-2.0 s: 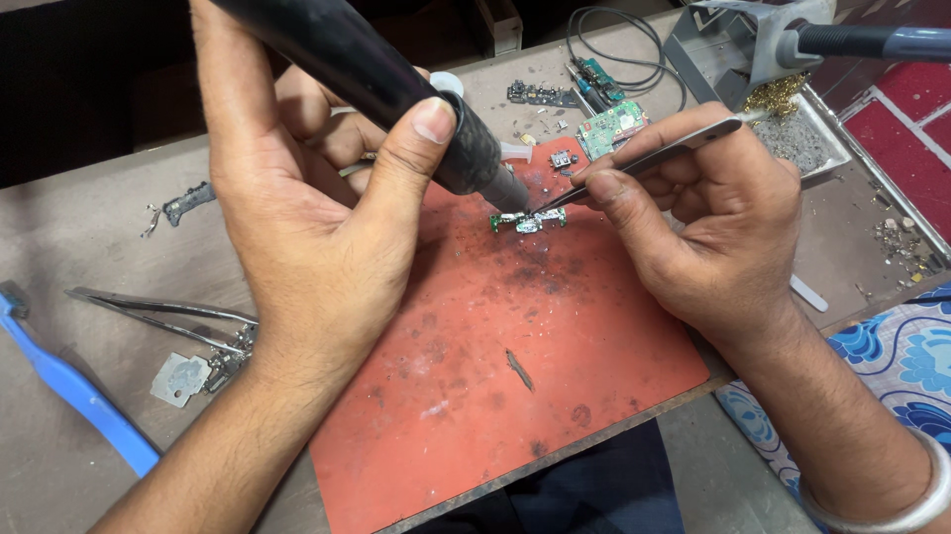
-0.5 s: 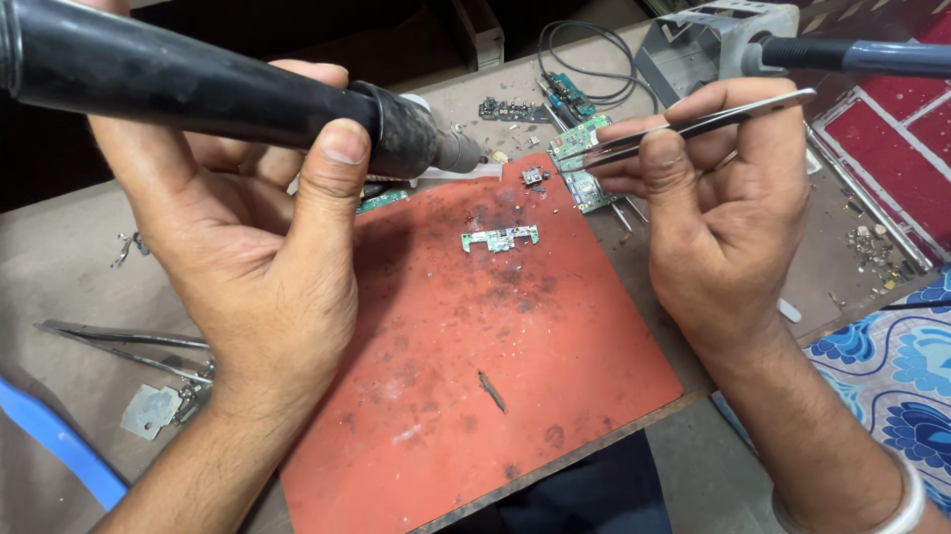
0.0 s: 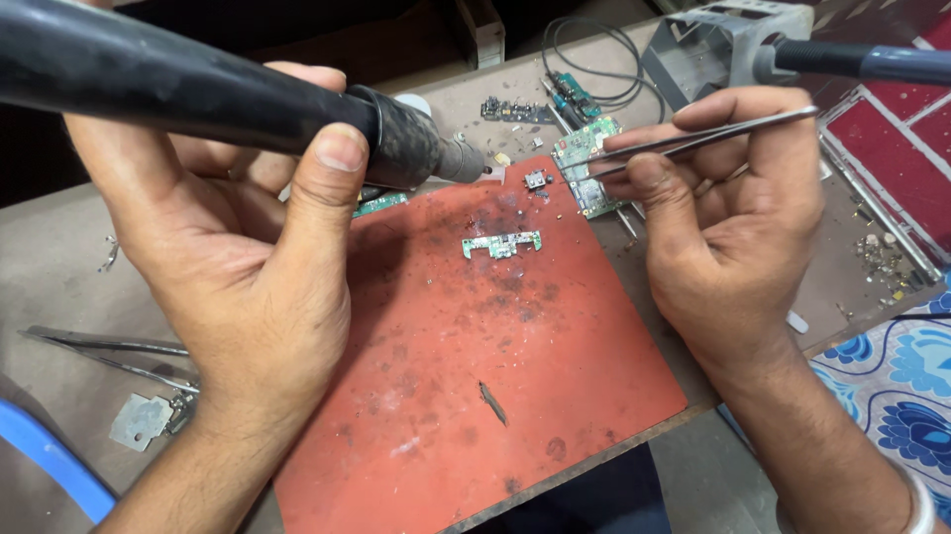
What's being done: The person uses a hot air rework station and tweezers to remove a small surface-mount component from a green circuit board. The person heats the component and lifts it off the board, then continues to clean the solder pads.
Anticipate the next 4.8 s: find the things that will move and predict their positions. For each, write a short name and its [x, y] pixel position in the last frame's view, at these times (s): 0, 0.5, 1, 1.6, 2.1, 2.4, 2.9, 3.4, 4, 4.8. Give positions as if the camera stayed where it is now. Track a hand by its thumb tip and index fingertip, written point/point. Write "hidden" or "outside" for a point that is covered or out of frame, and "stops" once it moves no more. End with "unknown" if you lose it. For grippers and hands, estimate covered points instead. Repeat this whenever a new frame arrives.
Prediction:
black hot air gun handpiece: [245, 99] [262, 101] [262, 103] [257, 102] [280, 105] [281, 105] [251, 94] [261, 100] stops
straight metal tweezers: [691, 141] [669, 144] [664, 147] [683, 136] [691, 133] [688, 135] [657, 154] stops
left hand: [342, 134]/[123, 28] [348, 139]/[166, 43] [355, 149]/[188, 52] [357, 139]/[153, 23] [362, 146]/[224, 42] [362, 148]/[215, 30] [346, 141]/[166, 13] [354, 132]/[165, 14] [355, 126]/[174, 22] [358, 134]/[204, 32]
right hand: [646, 149]/[691, 114] [623, 154]/[658, 122] [621, 159]/[649, 132] [642, 142]/[676, 119] [647, 140]/[682, 114] [646, 142]/[677, 114] [616, 164]/[647, 136] stops

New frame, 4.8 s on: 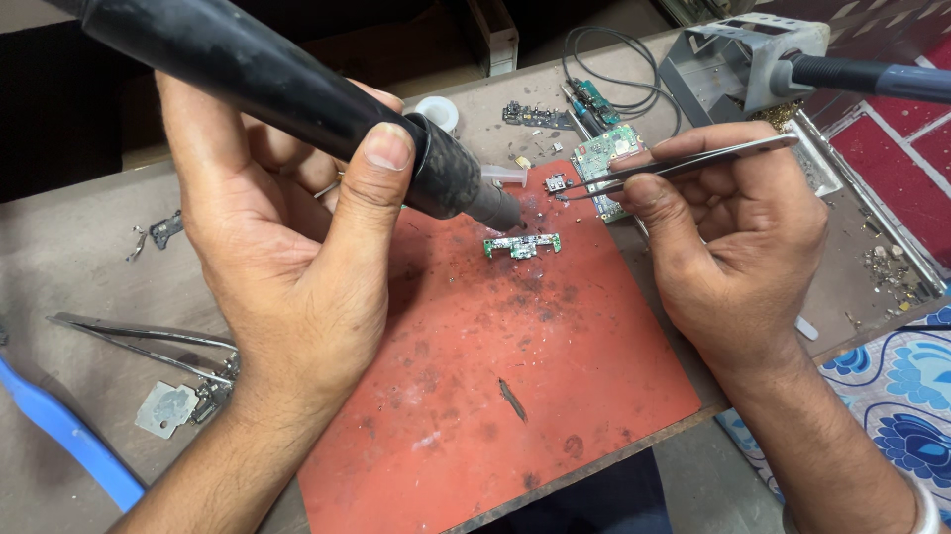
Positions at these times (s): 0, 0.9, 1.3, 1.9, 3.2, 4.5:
black hot air gun handpiece: [312, 104] [285, 98] [285, 97] [287, 98] [300, 96] [292, 92]
straight metal tweezers: [676, 165] [677, 164] [675, 162] [674, 165] [636, 184] [607, 182]
left hand: [396, 134]/[256, 33] [376, 132]/[181, 30] [375, 133]/[187, 34] [375, 139]/[192, 32] [380, 125]/[213, 12] [358, 112]/[195, 11]
right hand: [636, 175]/[664, 147] [636, 173]/[667, 146] [642, 175]/[672, 147] [637, 174]/[659, 160] [603, 202]/[623, 168] [577, 206]/[599, 167]

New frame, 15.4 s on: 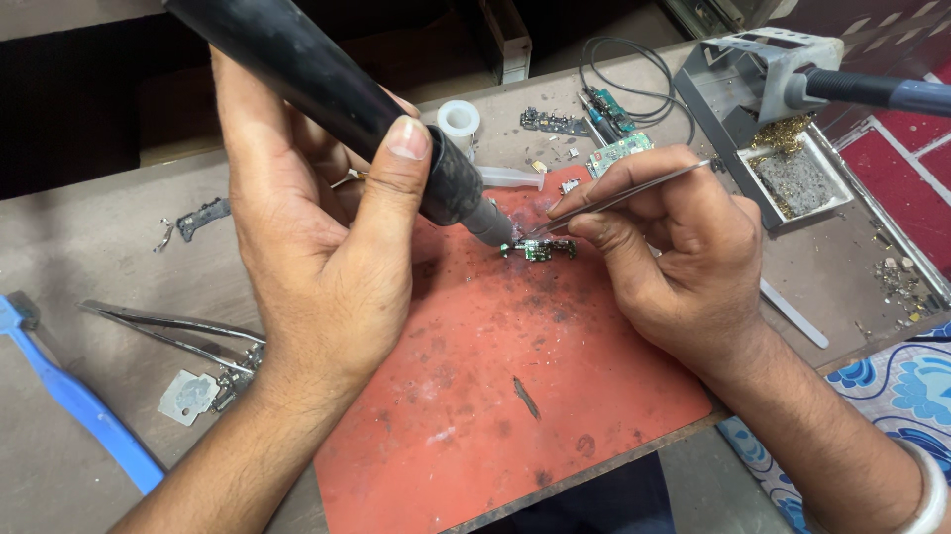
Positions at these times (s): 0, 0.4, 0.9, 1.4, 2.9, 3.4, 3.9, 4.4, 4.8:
black hot air gun handpiece: [349, 105] [345, 104] [337, 101] [336, 98] [375, 110] [356, 87] [367, 83] stops
straight metal tweezers: [617, 197] [616, 196] [616, 194] [619, 184] [646, 182] stops
left hand: [412, 124]/[257, 0] [410, 119]/[256, 6] [403, 119]/[254, 14] [397, 118]/[239, 9] [434, 130]/[280, 20] [433, 117]/outside [445, 113]/outside [445, 115]/outside [443, 115]/outside
right hand: [589, 205]/[604, 189] [587, 206]/[602, 188] [585, 207]/[606, 184] [589, 201]/[609, 171] [620, 200]/[637, 169] stops

